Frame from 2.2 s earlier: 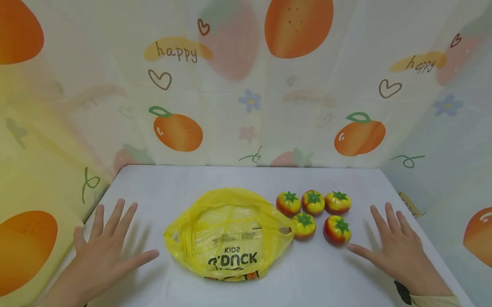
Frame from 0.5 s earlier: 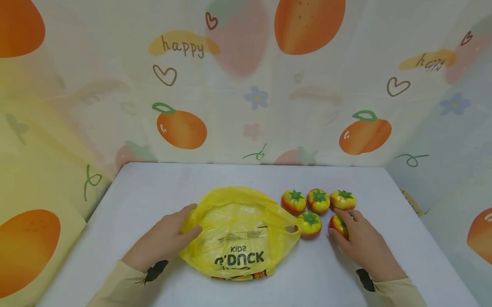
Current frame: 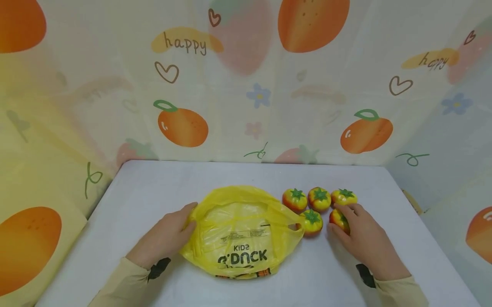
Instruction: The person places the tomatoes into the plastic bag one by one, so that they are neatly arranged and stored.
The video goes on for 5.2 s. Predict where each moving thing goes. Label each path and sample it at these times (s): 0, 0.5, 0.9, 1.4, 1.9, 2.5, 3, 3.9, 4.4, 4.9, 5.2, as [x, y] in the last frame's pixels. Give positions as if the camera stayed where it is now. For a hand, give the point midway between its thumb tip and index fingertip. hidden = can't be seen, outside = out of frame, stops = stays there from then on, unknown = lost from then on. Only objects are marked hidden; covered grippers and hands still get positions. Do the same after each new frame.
yellow-red tomato: [341, 222] [311, 197] [262, 195] [225, 203] [219, 211] stops
right hand: [325, 216] [295, 194] [247, 193] [210, 203] [204, 211] [203, 213] [206, 210] [286, 214] [298, 221] stops

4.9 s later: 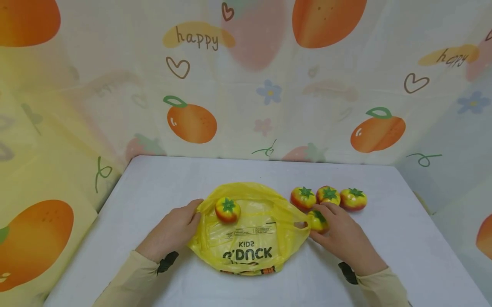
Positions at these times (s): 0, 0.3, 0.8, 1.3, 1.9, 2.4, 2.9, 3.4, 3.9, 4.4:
yellow-red tomato: [318, 220] [319, 221] [332, 214] [319, 199] [276, 194] [259, 200] [254, 204] stops
right hand: [305, 219] [307, 219] [321, 213] [307, 199] [266, 193] [249, 198] [244, 203] stops

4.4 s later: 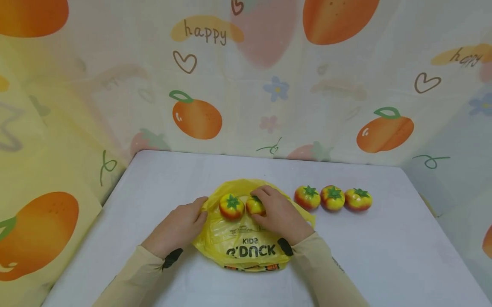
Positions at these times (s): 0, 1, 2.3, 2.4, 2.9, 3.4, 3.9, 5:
yellow-red tomato: [307, 197] [307, 197] [306, 196] [306, 197] [304, 198] [306, 195] [314, 190] [252, 208]
right hand: [247, 204] [287, 190] [294, 192] [292, 192] [289, 195] [291, 193] [301, 187] [237, 208]

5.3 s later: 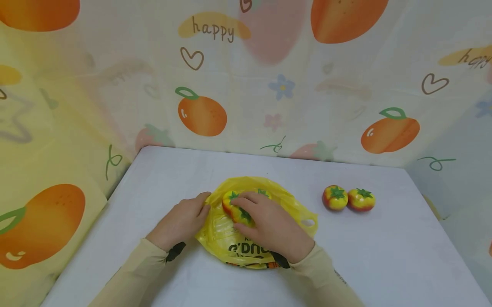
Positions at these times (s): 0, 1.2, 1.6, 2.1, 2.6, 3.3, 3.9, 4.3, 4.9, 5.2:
yellow-red tomato: [244, 213] [226, 234] [226, 235] stops
yellow-red tomato: [334, 198] [334, 198] [334, 198] [334, 198] [334, 198] [335, 197] [336, 196] [335, 195] [332, 192] [329, 190]
right hand: [228, 215] [212, 235] [213, 235] [214, 233] [252, 211] [306, 186] [322, 189] [321, 192] [319, 188] [315, 186]

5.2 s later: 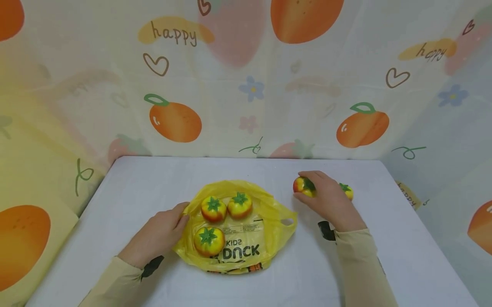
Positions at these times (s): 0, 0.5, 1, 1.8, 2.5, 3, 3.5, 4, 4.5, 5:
yellow-red tomato: [305, 188] [292, 191] [274, 201] [244, 229] [237, 240] [235, 243] stops
right hand: [292, 184] [279, 189] [259, 201] [229, 230] [223, 239] [220, 245] [220, 245] [235, 227] [299, 188] [324, 184]

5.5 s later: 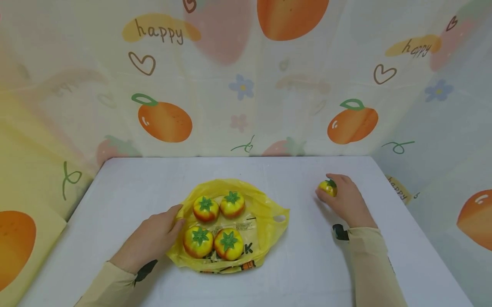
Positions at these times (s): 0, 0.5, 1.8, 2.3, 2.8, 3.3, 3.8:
yellow-red tomato: [329, 188] [329, 188] [302, 186] [284, 191] [269, 201] [257, 210] [252, 217]
right hand: [317, 184] [318, 186] [291, 183] [274, 190] [258, 200] [246, 210] [239, 216]

